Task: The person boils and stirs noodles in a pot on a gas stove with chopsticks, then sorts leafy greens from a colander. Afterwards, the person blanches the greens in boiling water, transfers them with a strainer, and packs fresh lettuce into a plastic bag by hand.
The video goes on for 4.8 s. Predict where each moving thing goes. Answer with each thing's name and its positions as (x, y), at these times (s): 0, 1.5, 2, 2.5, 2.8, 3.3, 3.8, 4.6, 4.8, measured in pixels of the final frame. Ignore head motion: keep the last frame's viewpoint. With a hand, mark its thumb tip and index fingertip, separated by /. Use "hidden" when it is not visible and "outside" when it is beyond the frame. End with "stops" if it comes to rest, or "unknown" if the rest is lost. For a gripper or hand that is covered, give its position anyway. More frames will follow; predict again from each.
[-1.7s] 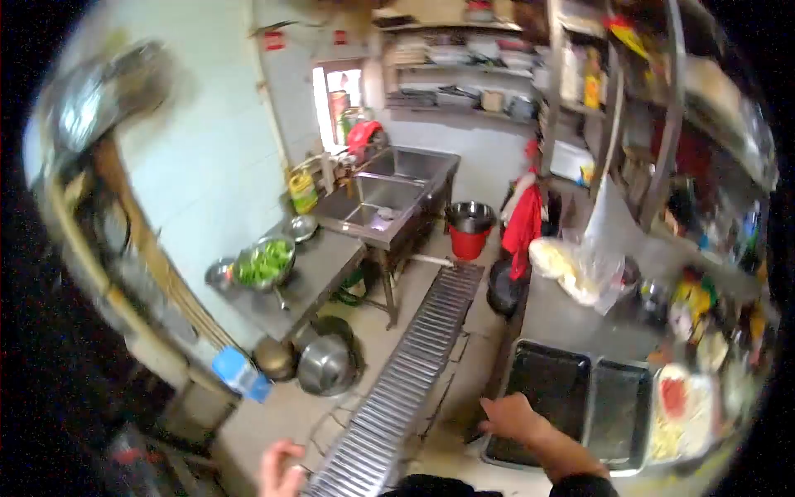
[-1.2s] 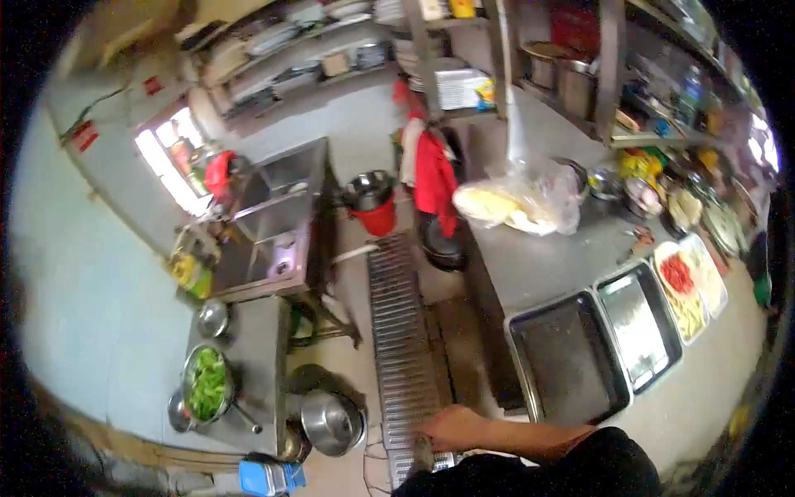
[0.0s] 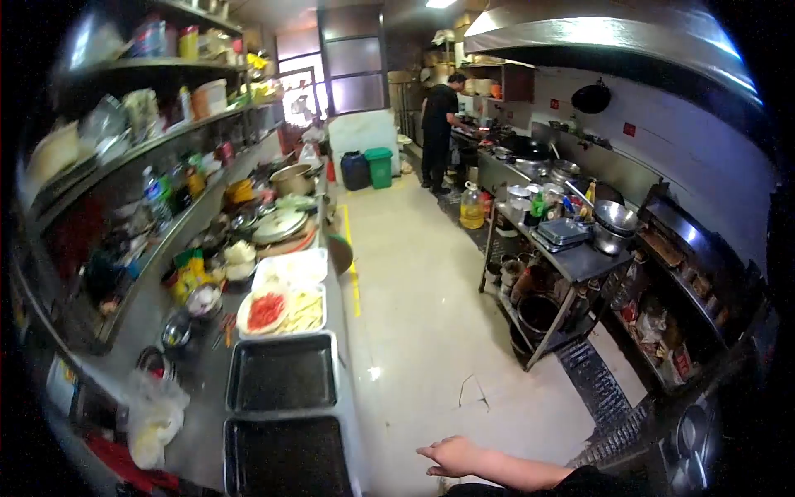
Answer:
left hand: (361, 471)/(365, 473) (385, 263)/(382, 264) (398, 227)/(397, 233) (383, 198)/(386, 206) (394, 167)/(395, 173) (400, 172)/(400, 176) (410, 155)/(410, 157) (457, 136)/(457, 137) (467, 132)/(467, 134)
right hand: (430, 470)/(421, 449) (500, 288)/(504, 294) (457, 198)/(459, 201) (469, 203)/(471, 206) (460, 188)/(461, 191) (461, 161)/(462, 163) (462, 165)/(464, 167) (470, 139)/(472, 141) (472, 135)/(474, 137)

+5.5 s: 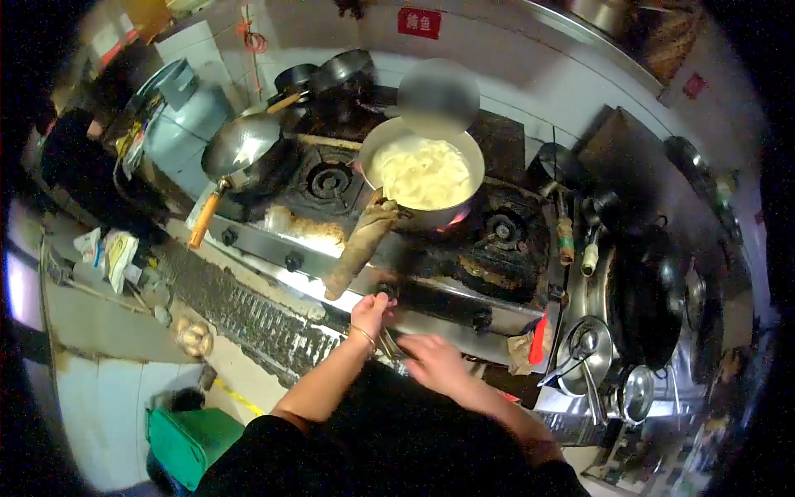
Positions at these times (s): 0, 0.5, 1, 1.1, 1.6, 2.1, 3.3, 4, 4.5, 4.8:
black chopstick: hidden hidden hidden hidden (580, 368) (580, 368) (571, 233) (412, 187) (447, 176) (466, 155)
right hand: (407, 365)/(404, 343) (340, 383)/(330, 347) (341, 373)/(333, 344) (342, 371)/(337, 345) (341, 366)/(337, 344) (485, 345)/(492, 334) (561, 224)/(556, 211) (423, 190)/(419, 187) (468, 161)/(463, 169) (483, 153)/(481, 157)

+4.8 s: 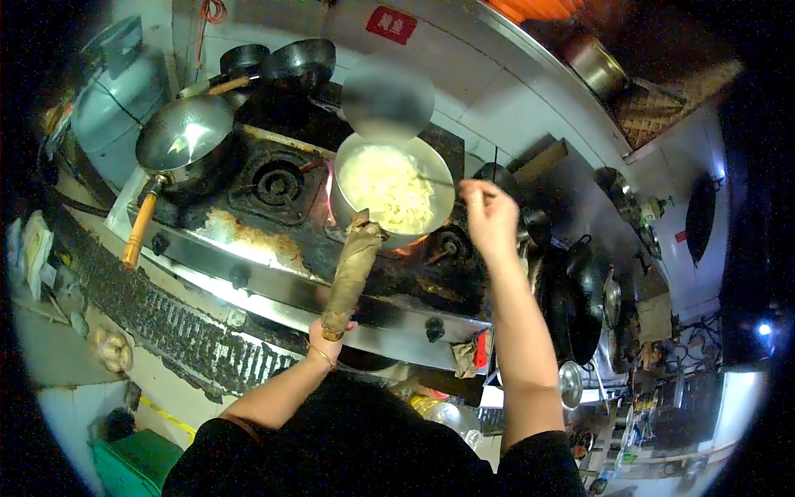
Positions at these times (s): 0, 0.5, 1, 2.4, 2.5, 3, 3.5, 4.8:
black chopstick: (455, 185) (426, 205) (396, 204) (427, 195) (426, 204) (420, 187) (409, 187) (522, 207)
right hand: (474, 187)/(468, 189) (448, 202)/(435, 203) (419, 220)/(419, 217) (468, 201)/(456, 201) (470, 205)/(457, 205) (429, 195)/(429, 190) (440, 193)/(431, 190) (555, 227)/(540, 221)

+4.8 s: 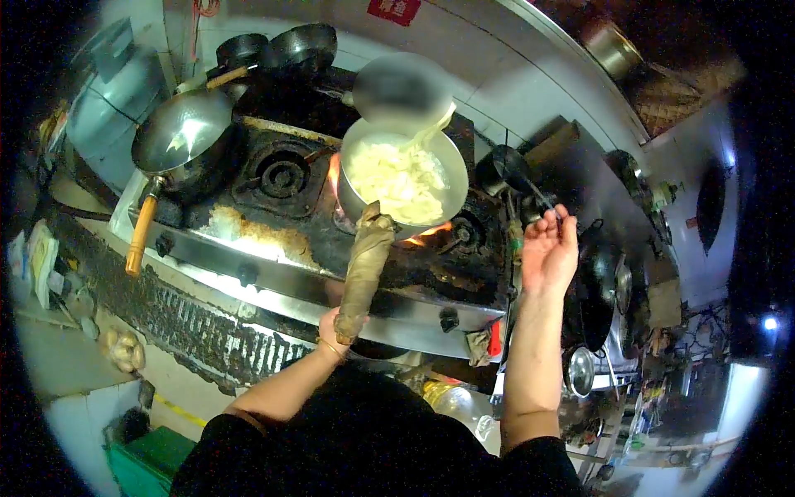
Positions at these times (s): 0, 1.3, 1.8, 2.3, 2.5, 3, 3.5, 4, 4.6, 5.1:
black chopstick: (538, 194) (457, 218) (543, 308) (526, 355) (519, 357) (519, 357) (519, 357) (519, 357) hidden hidden
black stove knob: hidden (358, 309) (353, 306) (336, 300) (338, 298) (339, 296) (348, 301) (350, 301) (266, 290) hidden
left hand: (355, 315)/(359, 311) (357, 306)/(360, 318) (357, 306)/(358, 317) (355, 305)/(357, 315) (353, 304)/(356, 313) (353, 304)/(354, 313) (357, 305)/(357, 313) (357, 308)/(359, 320) (336, 408)/(331, 402) (469, 453)/(464, 454)
right hand: (573, 217)/(558, 211) (490, 233)/(487, 228) (562, 327)/(562, 316) (540, 382)/(548, 372) (535, 379)/(542, 369) (510, 374)/(532, 364) (502, 381)/(525, 372) (478, 412)/(500, 402) (435, 489)/(433, 488) outside

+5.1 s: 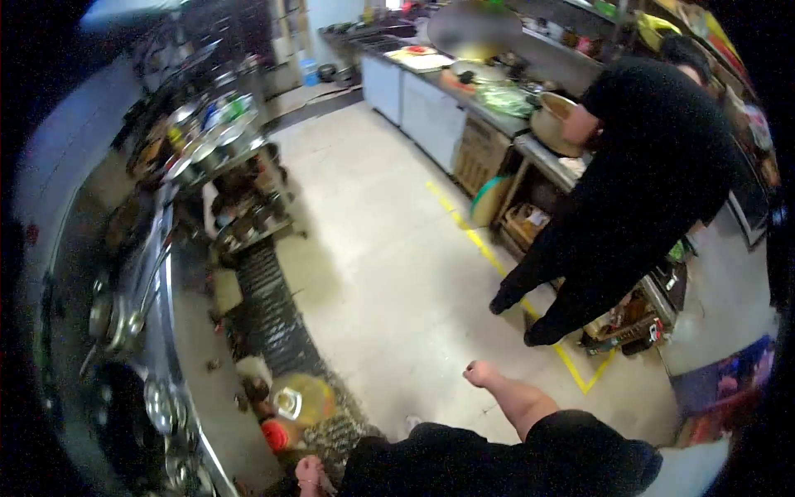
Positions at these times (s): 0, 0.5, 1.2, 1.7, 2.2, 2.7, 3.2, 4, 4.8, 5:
left hand: (310, 457)/(315, 459) (316, 319)/(314, 326) (344, 143)/(341, 147) (313, 130)/(311, 134) (313, 99)/(311, 102) (294, 73)/(295, 76) (294, 19)/(301, 20) (304, 18)/(311, 19) (309, 23)/(312, 26) (303, 33)/(304, 37)
right hand: (465, 375)/(469, 372) (490, 326)/(493, 332) (453, 148)/(456, 154) (377, 90)/(380, 93) (358, 74)/(362, 77) (320, 47)/(320, 49) (328, 50)/(330, 52) (323, 32)/(324, 32) (330, 23)/(331, 21) (339, 20)/(343, 17)

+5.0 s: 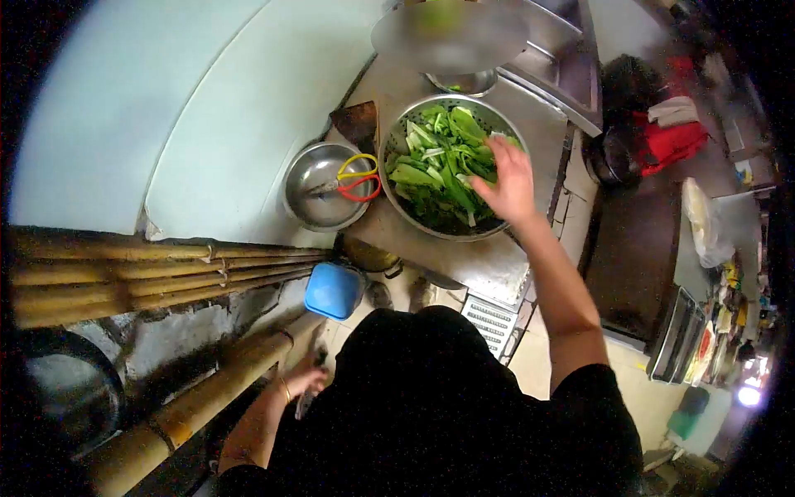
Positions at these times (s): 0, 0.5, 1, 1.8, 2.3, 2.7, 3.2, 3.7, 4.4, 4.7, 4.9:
smartphone: (312, 380) (323, 398) hidden hidden hidden hidden hidden hidden hidden hidden hidden
bunch of white-stemmed greens: (460, 152) (451, 143) (465, 130) (438, 141) (456, 134) (459, 130) (463, 136) (482, 138) (511, 157) stops
bunch of green lettuce leaves: (440, 203) (440, 203) (440, 203) (440, 203) (440, 203) (450, 188) (438, 178) (420, 122) (456, 144) (443, 144) (392, 162)
left hand: (327, 369)/(324, 350) (352, 363)/(357, 369) (352, 363)/(349, 355) (374, 261)/(365, 240) (402, 223)/(373, 194) (446, 159)/(411, 154) (433, 160)/(419, 144) (399, 123)/(403, 113) (450, 152)/(453, 135) (428, 153)/(441, 140) (374, 157)/(395, 145)
right hand: (477, 178)/(491, 139) (464, 178)/(459, 137) (489, 146)/(488, 120) (452, 172)/(458, 130) (473, 159)/(475, 134) (467, 158)/(469, 144) (474, 160)/(474, 138) (498, 142)/(508, 121) (499, 132)/(488, 124) (458, 141)/(463, 123) (412, 164)/(434, 127)

